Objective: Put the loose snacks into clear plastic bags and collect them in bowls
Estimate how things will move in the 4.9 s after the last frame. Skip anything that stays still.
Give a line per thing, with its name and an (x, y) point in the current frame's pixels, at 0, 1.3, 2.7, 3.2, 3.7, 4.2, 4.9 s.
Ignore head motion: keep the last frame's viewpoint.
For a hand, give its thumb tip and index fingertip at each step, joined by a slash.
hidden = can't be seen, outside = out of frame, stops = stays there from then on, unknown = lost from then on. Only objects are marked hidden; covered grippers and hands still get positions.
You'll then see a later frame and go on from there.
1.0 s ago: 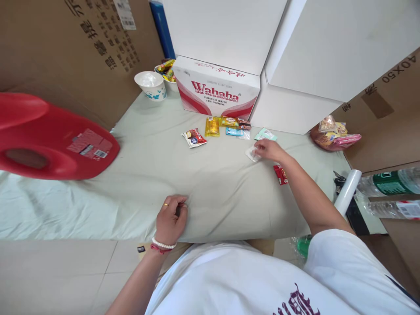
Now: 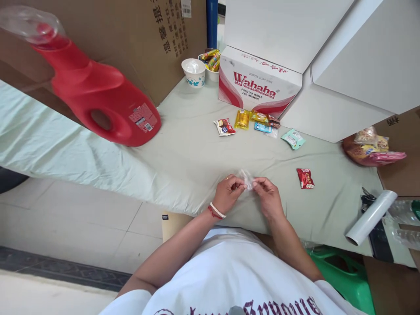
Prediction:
clear plastic bag: (247, 179) (260, 168) (249, 176) (238, 181) stops
left hand: (246, 185)/(244, 188) (232, 169)/(228, 171) (234, 179)/(231, 181) (220, 160)/(212, 164) (220, 157)/(215, 165) (221, 161)/(215, 168) (215, 163)/(212, 169)
right hand: (254, 182)/(255, 181) (297, 174)/(300, 172) (240, 177)/(242, 179) (259, 169)/(258, 173) (245, 176)/(248, 168) (256, 166)/(254, 171) (256, 167)/(252, 170)

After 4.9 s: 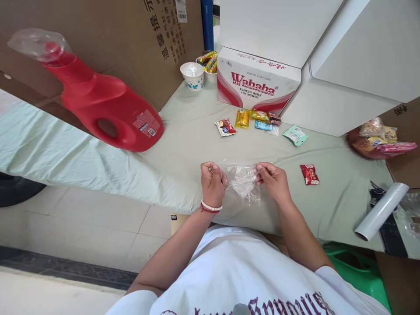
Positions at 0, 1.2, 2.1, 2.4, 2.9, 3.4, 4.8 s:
clear plastic bag: (242, 180) (247, 172) (246, 157) (240, 161) (250, 163) (252, 168) (246, 177)
left hand: (217, 163)/(214, 169) (213, 156)/(207, 161) (221, 164)/(222, 168) (225, 158)/(227, 168) (228, 165)/(220, 168) (234, 183)/(238, 174) (233, 172)/(235, 156)
right hand: (258, 165)/(254, 168) (299, 155)/(299, 158) (256, 156)/(255, 162) (259, 158)/(255, 165) (281, 157)/(284, 165) (277, 168)/(280, 173) (265, 160)/(260, 158)

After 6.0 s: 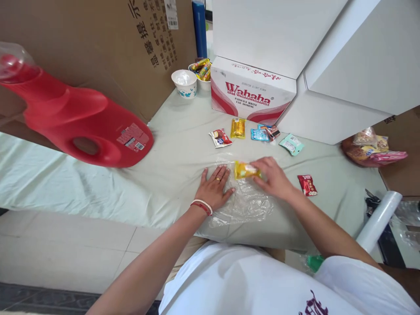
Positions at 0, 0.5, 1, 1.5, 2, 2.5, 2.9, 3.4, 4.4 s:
clear plastic bag: (243, 194) (243, 194) (243, 194) (243, 194) (243, 194) (243, 194) (248, 192) (249, 188) (240, 187)
yellow snack packet: (246, 171) (251, 184) (247, 198) (254, 189) (254, 189) (254, 189) (254, 189) (254, 189) (239, 183)
red snack packet: (307, 185) (307, 185) (307, 185) (307, 185) (295, 175) (255, 183) (255, 183) (255, 183) (245, 182)
right hand: (254, 174)/(249, 163) (252, 187)/(249, 180) (252, 200)/(243, 186) (269, 187)/(269, 174) (293, 182)/(296, 173) (261, 203)/(260, 192) (279, 213)/(274, 213) (271, 184)/(269, 181) (247, 189)/(242, 175)

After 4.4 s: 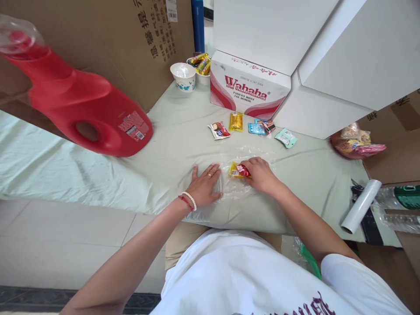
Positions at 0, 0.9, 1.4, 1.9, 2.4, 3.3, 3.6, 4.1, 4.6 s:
clear plastic bag: (238, 177) (248, 173) (245, 167) (245, 169) (246, 170) (248, 176) (248, 175) (249, 178) (250, 180)
left hand: (220, 193)/(223, 170) (214, 182)/(218, 184) (217, 161)/(214, 171) (223, 165)/(222, 165) (223, 161)/(223, 166) (220, 158)/(221, 162) (213, 164)/(208, 158) (243, 178)/(245, 176) (244, 176)/(244, 176)
right hand: (245, 178)/(240, 165) (270, 187)/(271, 187) (267, 171)/(267, 172) (242, 165)/(245, 162) (244, 173)/(245, 167) (241, 170)/(240, 170) (241, 164)/(240, 166) (254, 160)/(254, 161) (262, 157)/(265, 161)

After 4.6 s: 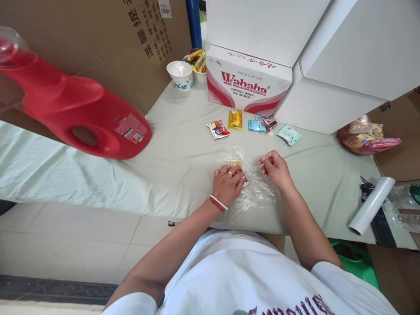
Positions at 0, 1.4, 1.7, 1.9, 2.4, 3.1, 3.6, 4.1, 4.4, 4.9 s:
clear plastic bag: (249, 181) (235, 172) (236, 172) (233, 169) (236, 174) (236, 179) (236, 176) (237, 176) (232, 169) (236, 168)
yellow snack packet: (236, 164) hidden (232, 169) (232, 170) (233, 178) (233, 171) (230, 162) stops
red snack packet: (242, 179) hidden (240, 173) (237, 174) (239, 175) (237, 177) (237, 175) (235, 174) (231, 172) (236, 168)
left hand: (244, 176)/(244, 176) (225, 153)/(226, 152) (231, 153)/(227, 149) (231, 153)/(229, 147) (239, 157)/(233, 156) (233, 167)/(233, 161) (238, 179)/(244, 175) (237, 180)/(242, 177) (230, 171)/(234, 160) (234, 168)/(236, 163)

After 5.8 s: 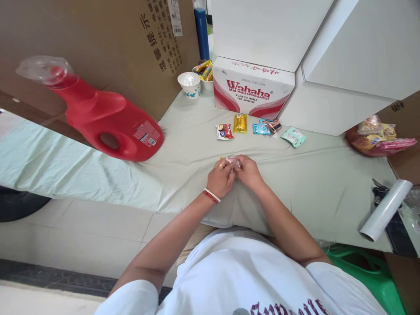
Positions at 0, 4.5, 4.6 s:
right hand: (237, 165)/(233, 162) outside/(410, 116) (406, 112)/(390, 123)

